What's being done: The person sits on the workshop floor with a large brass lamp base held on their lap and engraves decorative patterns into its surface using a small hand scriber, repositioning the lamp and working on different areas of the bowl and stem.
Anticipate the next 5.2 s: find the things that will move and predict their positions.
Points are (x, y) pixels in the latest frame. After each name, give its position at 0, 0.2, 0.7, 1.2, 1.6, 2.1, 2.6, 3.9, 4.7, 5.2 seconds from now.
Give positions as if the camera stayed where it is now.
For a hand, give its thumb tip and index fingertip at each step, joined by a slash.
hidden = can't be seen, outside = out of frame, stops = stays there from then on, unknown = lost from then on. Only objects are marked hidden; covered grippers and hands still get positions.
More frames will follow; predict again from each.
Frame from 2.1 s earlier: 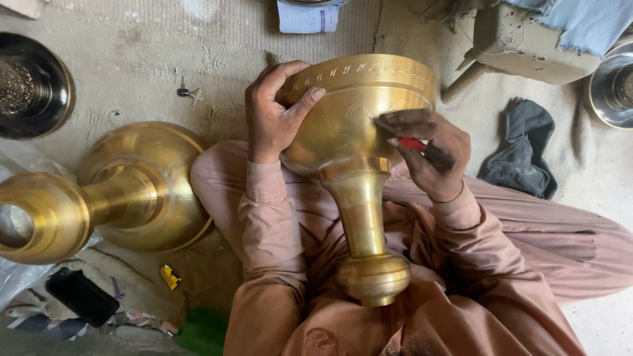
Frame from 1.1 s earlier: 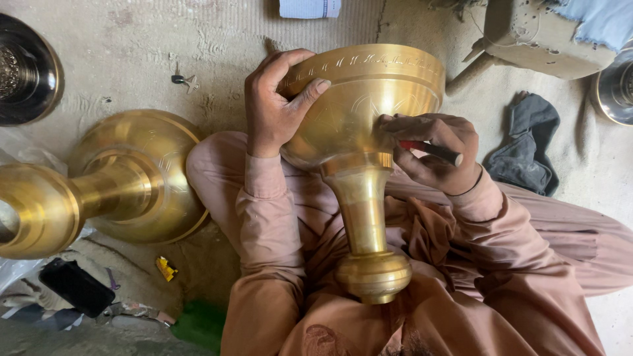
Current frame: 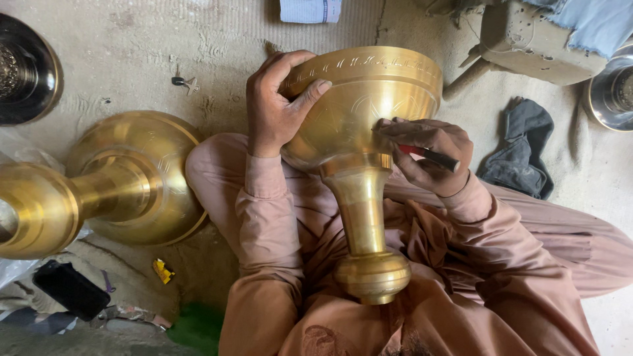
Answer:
red and black hand scriber: (419, 151) (420, 153) (424, 164) (402, 167) (405, 165) (398, 175) (396, 176) (400, 236) (390, 239) (383, 238)
left hand: (329, 82)/(314, 60) (331, 83)/(315, 58) (330, 83)/(313, 58) (329, 84)/(312, 57) (330, 83)/(313, 58) (329, 84)/(312, 58) (329, 82)/(312, 57) (283, 98)/(273, 106) outside (432, 342)/(439, 339)
right hand: (388, 144)/(402, 137) (389, 145)/(403, 137) (397, 155)/(409, 148) (384, 153)/(395, 154) (386, 150)/(397, 152) (377, 157)/(390, 164) (374, 158)/(387, 162) (374, 237)/(385, 236) (365, 241)/(374, 240) (358, 236)/(368, 234)

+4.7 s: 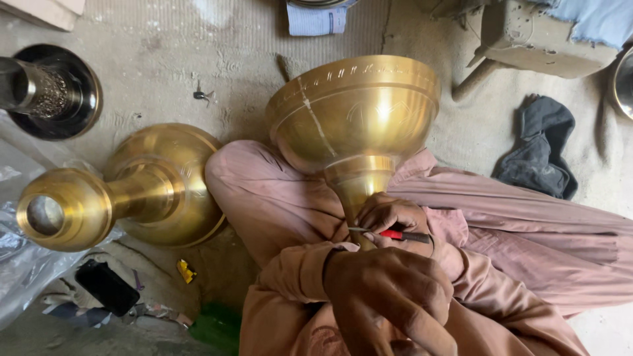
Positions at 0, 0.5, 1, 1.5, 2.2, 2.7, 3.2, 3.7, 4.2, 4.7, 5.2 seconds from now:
red and black hand scriber: (393, 234) (385, 234) (392, 202) (397, 123) (394, 134) (381, 158) (376, 166) (393, 151) (392, 121) (394, 109) (402, 120)
left hand: (423, 343)/(419, 346) (421, 326)/(424, 319) (297, 86)/(294, 79) (305, 93)/(293, 79) stops
right hand: (368, 237)/(377, 235) (361, 232)/(371, 230) (366, 198)/(374, 196) (372, 109)/(383, 115) (367, 125)/(376, 130) (359, 148)/(374, 152) (352, 147)/(369, 156) (371, 142)/(376, 140) (369, 114)/(373, 108) (375, 115)/(376, 105) (384, 126)/(387, 122)

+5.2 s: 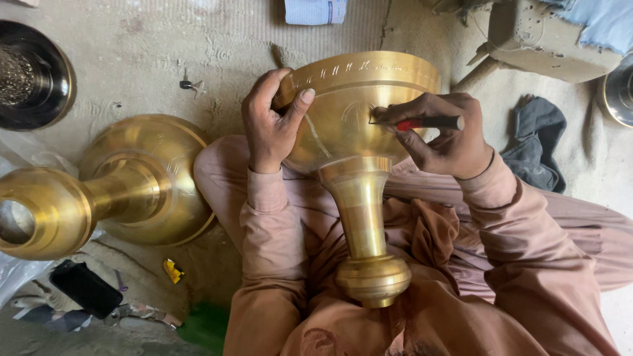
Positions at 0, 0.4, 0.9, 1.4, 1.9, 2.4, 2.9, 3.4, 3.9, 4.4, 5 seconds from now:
red and black hand scriber: (412, 124) (422, 138) (411, 131) (404, 120) (409, 127) (417, 139) (423, 153) (403, 149) (400, 152) (396, 161) (380, 177)
right hand: (393, 129)/(397, 125) (404, 137)/(401, 131) (387, 127)/(391, 121) (381, 126)/(384, 114) (391, 134)/(394, 126) (396, 140)/(398, 135) (400, 144)/(402, 137) (377, 132)/(388, 138) (376, 139)/(387, 146) (370, 146)/(385, 155) (357, 163)/(366, 165)

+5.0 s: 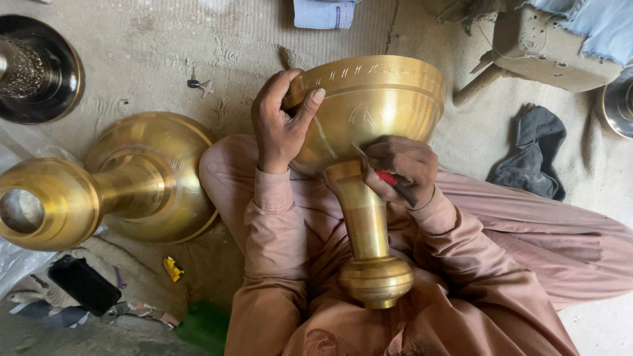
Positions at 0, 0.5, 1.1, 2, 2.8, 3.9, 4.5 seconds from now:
red and black hand scriber: (387, 177) (404, 167) (397, 174) (393, 178) (406, 160) (410, 168) (410, 161)
right hand: (364, 163)/(374, 165) (385, 153)/(397, 157) (374, 156)/(387, 165) (374, 164)/(381, 166) (380, 147)/(391, 145) (386, 153)/(389, 145) (387, 147)/(390, 143)

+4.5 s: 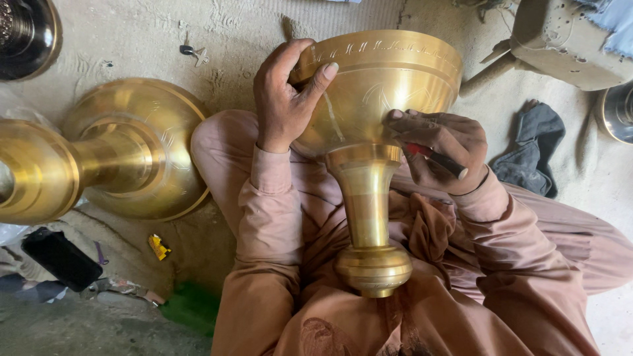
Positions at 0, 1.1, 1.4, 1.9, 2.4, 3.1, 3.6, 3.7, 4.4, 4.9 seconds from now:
red and black hand scriber: (423, 150) (412, 160) (410, 163) (409, 163) (398, 173) (410, 219) (439, 142) (438, 129) (441, 123) (426, 146)
left hand: (334, 67)/(316, 45) (333, 66)/(318, 47) (331, 66)/(317, 49) (332, 65)/(317, 47) (331, 67)/(317, 47) (304, 85)/(293, 83) (354, 70)/(333, 42) stops
right hand: (399, 134)/(404, 130) (392, 141)/(406, 146) (389, 144)/(402, 151) (387, 141)/(399, 151) (374, 155)/(387, 159) (384, 212)/(396, 213) (415, 125)/(421, 128) (410, 112)/(419, 113) (413, 106)/(422, 116) (403, 129)/(417, 139)

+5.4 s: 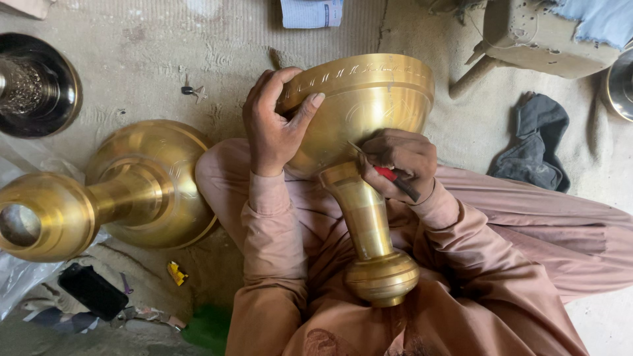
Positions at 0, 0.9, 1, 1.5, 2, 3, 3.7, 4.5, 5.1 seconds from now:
red and black hand scriber: (386, 173) (406, 127) (407, 123) (413, 121) (422, 133) (417, 141) (414, 129) (425, 145) (417, 147)
right hand: (358, 155)/(377, 166) (378, 122)/(389, 115) (379, 119)/(390, 110) (390, 122)/(393, 116) (395, 134)/(397, 127) (392, 136)/(396, 132) (391, 133)/(395, 126) (403, 143)/(403, 137) (391, 140)/(403, 137)

